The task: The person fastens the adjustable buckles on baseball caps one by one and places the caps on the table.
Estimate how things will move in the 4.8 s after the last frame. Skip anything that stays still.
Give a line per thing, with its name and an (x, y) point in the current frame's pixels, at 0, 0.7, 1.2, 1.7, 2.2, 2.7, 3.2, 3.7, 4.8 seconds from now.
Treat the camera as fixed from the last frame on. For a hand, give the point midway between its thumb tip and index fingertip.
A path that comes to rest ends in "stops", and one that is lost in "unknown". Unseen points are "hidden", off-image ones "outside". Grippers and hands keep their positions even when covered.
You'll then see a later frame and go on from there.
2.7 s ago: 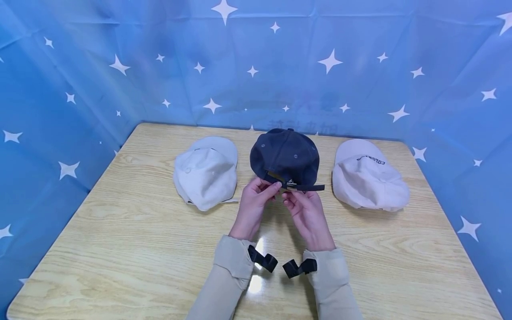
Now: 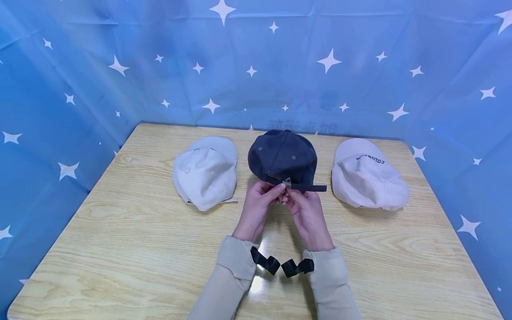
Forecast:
navy baseball cap: (282, 159) (282, 158) (282, 159) (284, 160) (284, 159) (284, 169) (283, 177) (283, 176) (282, 170)
left hand: (288, 185) (288, 184) (287, 185) (289, 186) (270, 170) (267, 170) (265, 176) (267, 177) (264, 168)
right hand: (295, 187) (293, 187) (298, 185) (300, 183) (313, 173) (310, 179) (307, 182) (316, 178) (317, 169)

